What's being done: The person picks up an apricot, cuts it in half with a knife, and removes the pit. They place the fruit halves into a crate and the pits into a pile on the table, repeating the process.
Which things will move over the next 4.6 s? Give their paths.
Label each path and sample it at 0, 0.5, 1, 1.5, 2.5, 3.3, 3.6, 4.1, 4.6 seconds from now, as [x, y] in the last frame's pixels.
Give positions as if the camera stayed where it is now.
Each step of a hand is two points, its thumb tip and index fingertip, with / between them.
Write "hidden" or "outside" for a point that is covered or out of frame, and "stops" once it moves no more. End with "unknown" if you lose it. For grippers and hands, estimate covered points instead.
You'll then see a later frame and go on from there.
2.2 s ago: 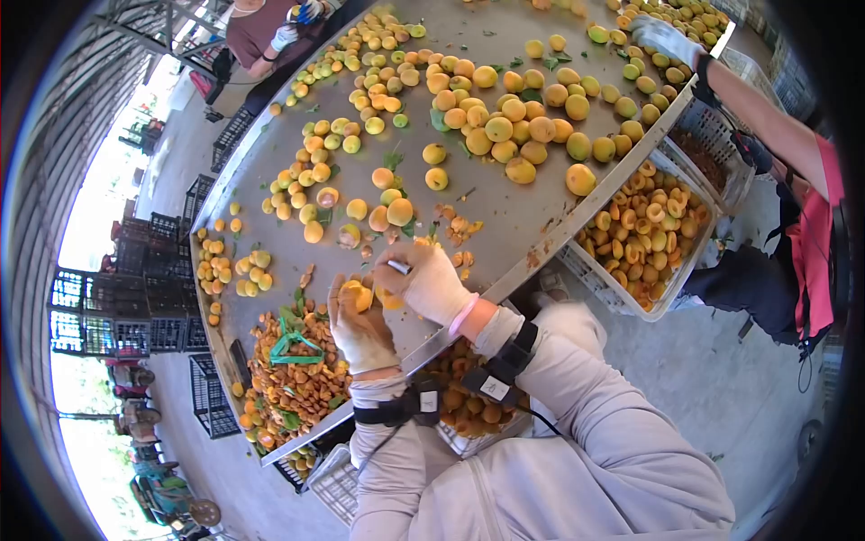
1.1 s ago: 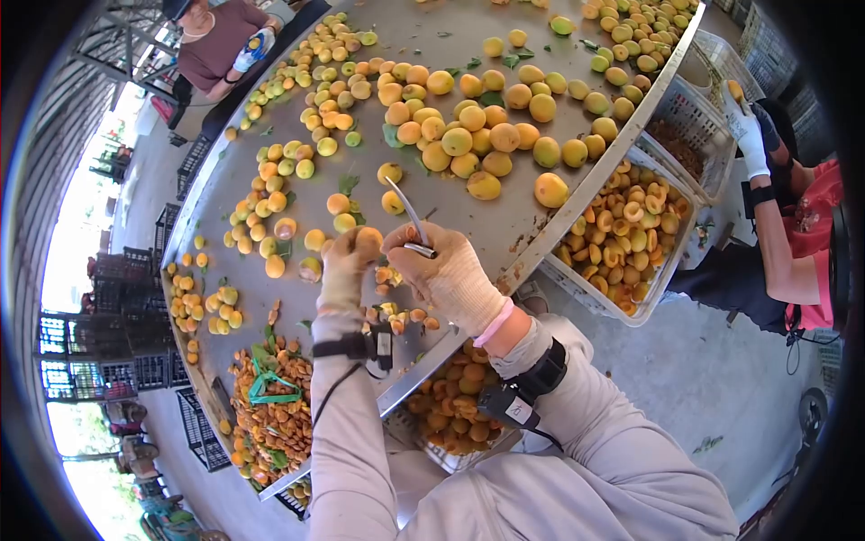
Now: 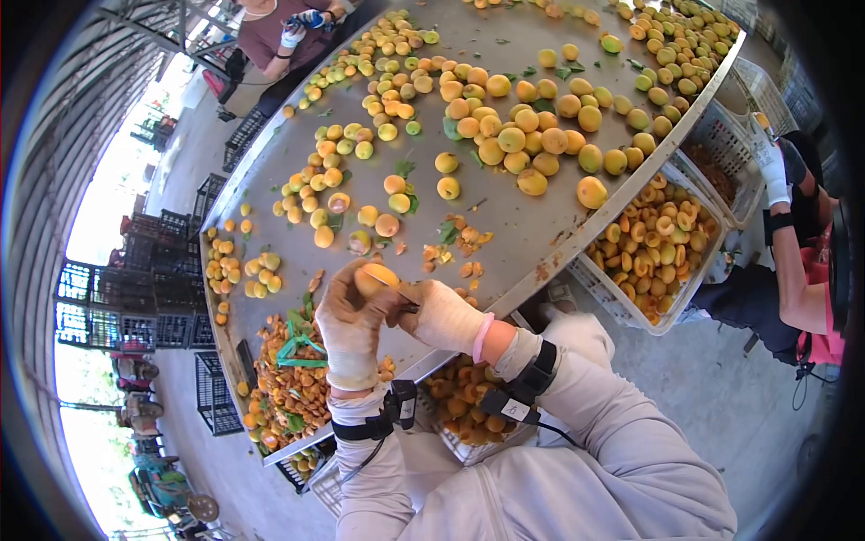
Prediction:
red-handled curved pitting knife: [406, 300] [409, 313] [408, 314] [406, 316] [476, 257] [440, 252] [434, 274] [472, 231] [463, 243]
large yellow-orange apricot: [376, 281] [380, 287] [383, 292] [341, 286] [423, 323] [429, 326] [421, 314] [398, 284] [380, 295]
left hand: [395, 292]/[369, 263] [384, 305]/[378, 264] [427, 301]/[378, 262] [367, 305]/[351, 259] [403, 299]/[417, 302] [413, 293]/[427, 307] [405, 276]/[427, 294] [389, 281]/[399, 267] [356, 268]/[381, 274]
right hand: [397, 318]/[393, 314] [392, 313]/[391, 304] [409, 309]/[403, 301] [396, 341]/[394, 338] [443, 234]/[421, 231] [409, 239]/[397, 244] [440, 212]/[429, 214] [482, 182]/[469, 186] [454, 194]/[442, 199]

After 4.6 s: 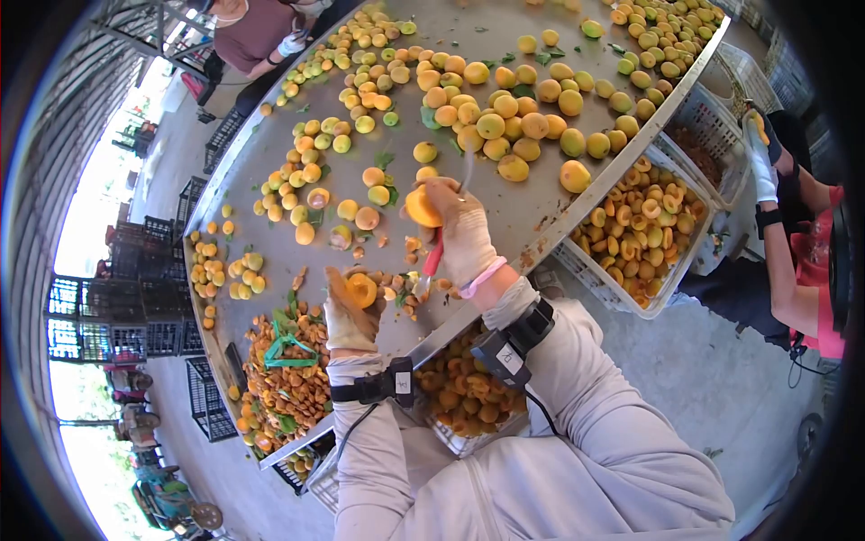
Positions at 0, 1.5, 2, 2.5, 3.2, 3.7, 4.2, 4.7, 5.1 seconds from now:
red-handled curved pitting knife: [443, 233] [383, 289] [386, 289] [393, 292] [384, 298] [390, 286] [407, 251] [489, 213] [484, 226]
blushed orange apricot: [366, 218] [346, 258] [355, 267] [359, 284] [368, 280] [357, 284] [380, 274] [402, 286] [422, 286]
left hand: [336, 264]/[361, 268] [327, 268]/[344, 245] [372, 279]/[347, 253] [388, 291]/[357, 259] [353, 265]/[364, 266] [336, 284]/[353, 274] [359, 275]/[381, 265] [393, 288]/[403, 286] [418, 288]/[421, 280]
right hand: [431, 182]/[419, 188] [373, 300]/[376, 300] [377, 298]/[377, 300] [371, 311]/[369, 303] [380, 312]/[385, 305] [368, 294]/[367, 273] [377, 254]/[380, 262] [463, 180]/[439, 178] [442, 205]/[423, 202]

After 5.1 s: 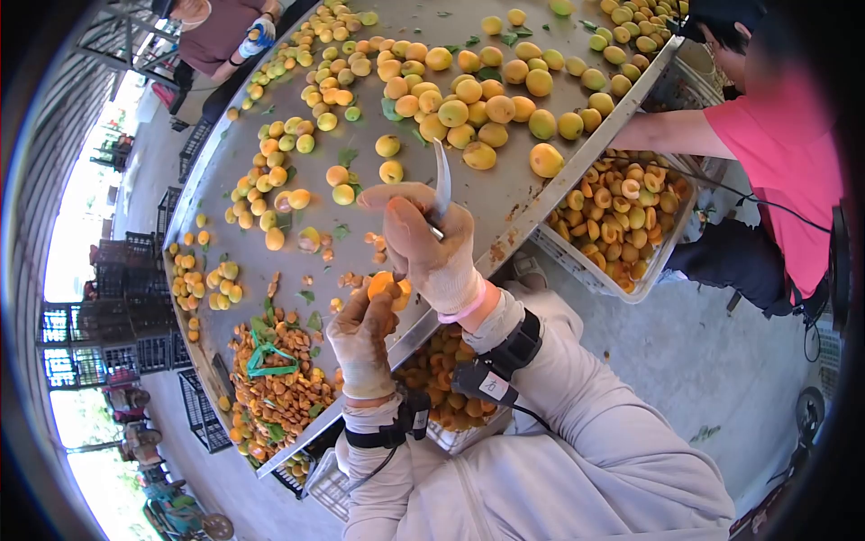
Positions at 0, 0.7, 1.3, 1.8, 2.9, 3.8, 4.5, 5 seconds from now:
red-handled curved pitting knife: [435, 227] [400, 228] [440, 202] [451, 198] [372, 260] [452, 181] [341, 304] [338, 305]
blushed orange apricot: [387, 289] [371, 277] [396, 264] [402, 262] [365, 305] hidden hidden hidden
small yellow-orange apricot: [337, 176] [337, 176] [337, 176] [337, 176] [337, 176] [341, 169] [291, 283] [275, 282]
left hand: [380, 293]/[384, 283] [353, 278]/[365, 271] [345, 263]/[342, 257] [395, 265]/[387, 258] [363, 272]/[376, 273] [356, 167]/[332, 160] [266, 291]/[289, 260] [251, 292]/[287, 261]
right hand: [386, 209]/[367, 206] [415, 166]/[405, 174] [444, 137]/[446, 150] [445, 141]/[448, 149] [372, 268]/[376, 259] [420, 165]/[409, 176] [331, 315]/[326, 313] [331, 322]/[324, 319]

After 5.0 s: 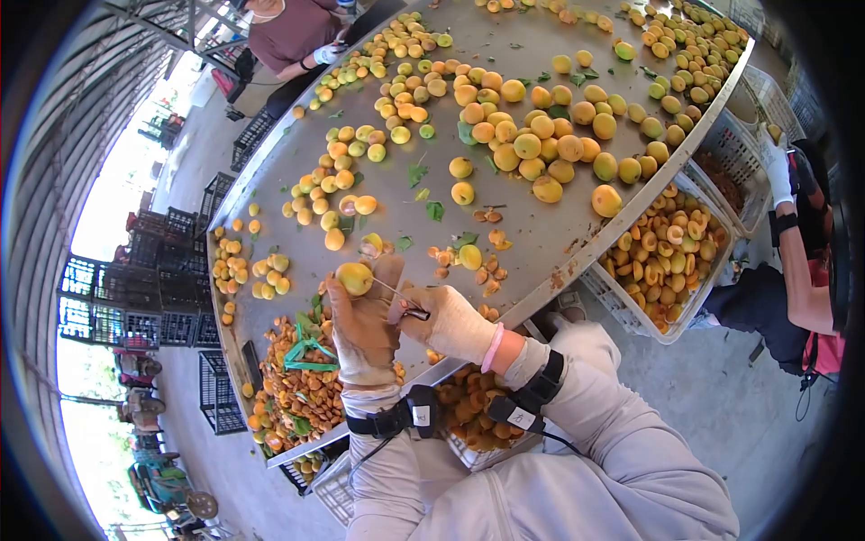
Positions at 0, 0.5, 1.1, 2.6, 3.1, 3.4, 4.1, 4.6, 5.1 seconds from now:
red-handled curved pitting knife: [412, 310] [413, 313] [421, 315] [438, 288] [460, 359] [496, 331] [440, 259] [444, 269] [418, 290]
small yellow-orange apricot: [354, 279] [376, 290] [394, 305] [417, 310] [369, 365] [385, 381] [436, 351] [385, 310] [377, 318]
left hand: [327, 285]/[367, 261] [355, 290]/[386, 280] [413, 307]/[374, 276] [433, 318]/[398, 273] [358, 359]/[368, 348] [356, 364]/[385, 351] [409, 318]/[435, 321] [364, 303]/[377, 283] [354, 317]/[374, 297]
right hand: [403, 325]/[396, 321] [406, 328]/[399, 328] [402, 330]/[397, 320] [425, 314]/[414, 298] [438, 387]/[433, 384] [459, 321]/[446, 315] [412, 263]/[400, 253] [417, 259]/[413, 260] [408, 297]/[408, 286]

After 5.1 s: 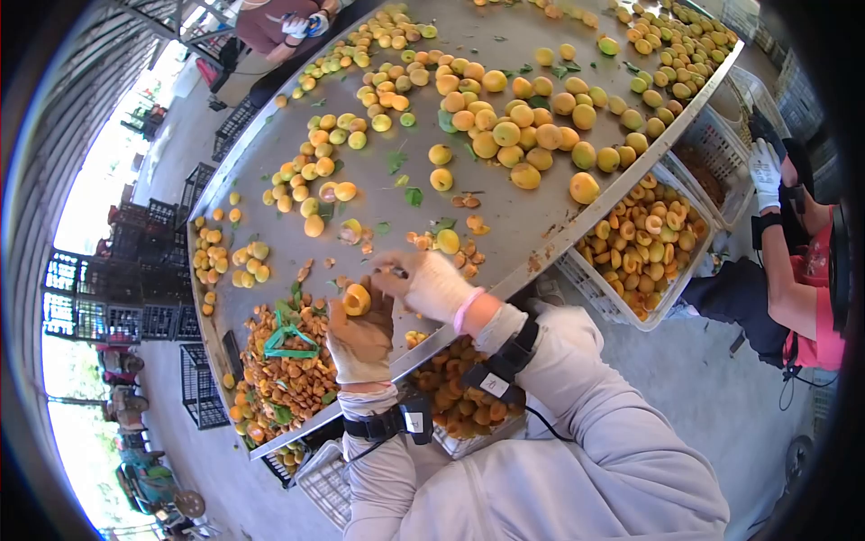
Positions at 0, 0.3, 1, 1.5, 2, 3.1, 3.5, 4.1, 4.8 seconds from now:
red-handled curved pitting knife: [396, 272] [405, 289] [422, 261] [537, 189] [538, 180] [494, 247] [484, 347] [341, 455] [270, 382]
small yellow-orange apricot: [355, 299] [365, 301] [387, 372] hidden hidden hidden hidden hidden hidden
yellow-green apricot: [447, 241] [447, 241] [447, 241] [447, 241] hidden [277, 401] [330, 504] hidden hidden
yellow apricot: [441, 179] [441, 179] [441, 179] [441, 179] [441, 179] [261, 375] [318, 503] hidden hidden
yellow apricot: [439, 154] [439, 154] [439, 154] [439, 154] [439, 154] [248, 384] [313, 504] hidden hidden
handful of apricot pits and scraps: [446, 248] [446, 248] [446, 248] [446, 248] [446, 248] [446, 248] [446, 248] [446, 248] [399, 281]
left hand: [333, 298]/[353, 279] [349, 302]/[366, 280] [378, 370]/[384, 356] [450, 271]/[438, 257] [439, 180]/[425, 179] [243, 396]/[244, 368] [302, 510]/[307, 500] [317, 487]/[318, 453] [295, 388]/[294, 372]
right hand: [387, 278]/[387, 268] [384, 296]/[393, 304] [409, 266]/[410, 258] [518, 151]/[509, 164] [526, 143]/[512, 154] [481, 183]/[488, 196] [456, 300]/[453, 301] [308, 436]/[316, 438] [384, 288]/[397, 265]

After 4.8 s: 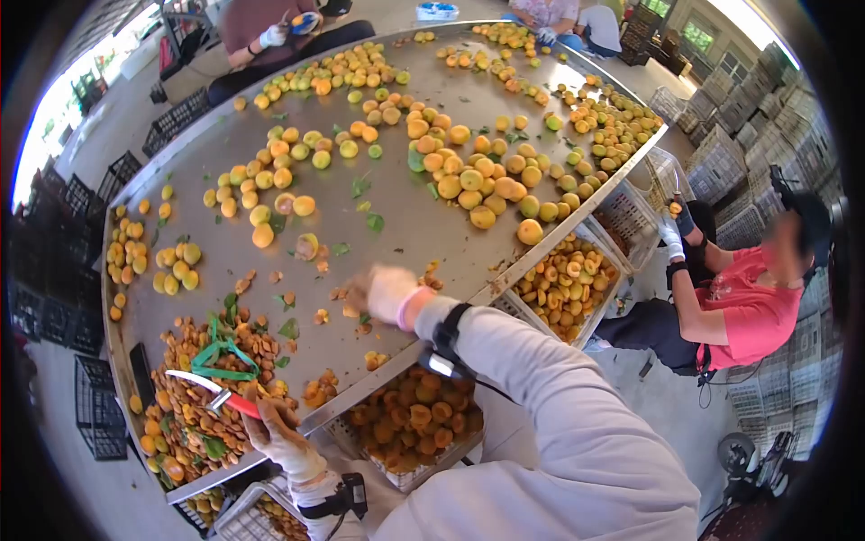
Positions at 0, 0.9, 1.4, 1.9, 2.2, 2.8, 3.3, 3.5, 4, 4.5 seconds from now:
red-handled curved pitting knife: [227, 398] [198, 435] [279, 372] [497, 222] [518, 217] [530, 226] [526, 219] [504, 228] [419, 262] [381, 312]
handful of apricot pits and scraps: [357, 302] [338, 291] [259, 377] hidden hidden hidden hidden hidden hidden hidden
round orange apricot: hidden hidden hidden hidden hidden [417, 276] [413, 305] [401, 295] [373, 299] [346, 303]
small orange apricot: hidden hidden hidden hidden hidden [410, 249] [398, 269] stops
left hand: [262, 405]/[254, 387] [225, 434]/[219, 417] [313, 406]/[265, 386] [427, 188]/[416, 164] [480, 165]/[466, 151] [417, 261]/[414, 240] [412, 307]/[397, 289] [405, 293]/[392, 274] [364, 294]/[364, 281] [317, 299]/[339, 290]
right hand: [355, 302]/[366, 282] [337, 280]/[344, 276] [277, 386]/[275, 379] [502, 201]/[485, 200] [523, 203]/[501, 203] [537, 206]/[518, 206] [533, 198]/[518, 197] [506, 207]/[485, 213] [416, 263]/[405, 279] [380, 328]/[389, 320]

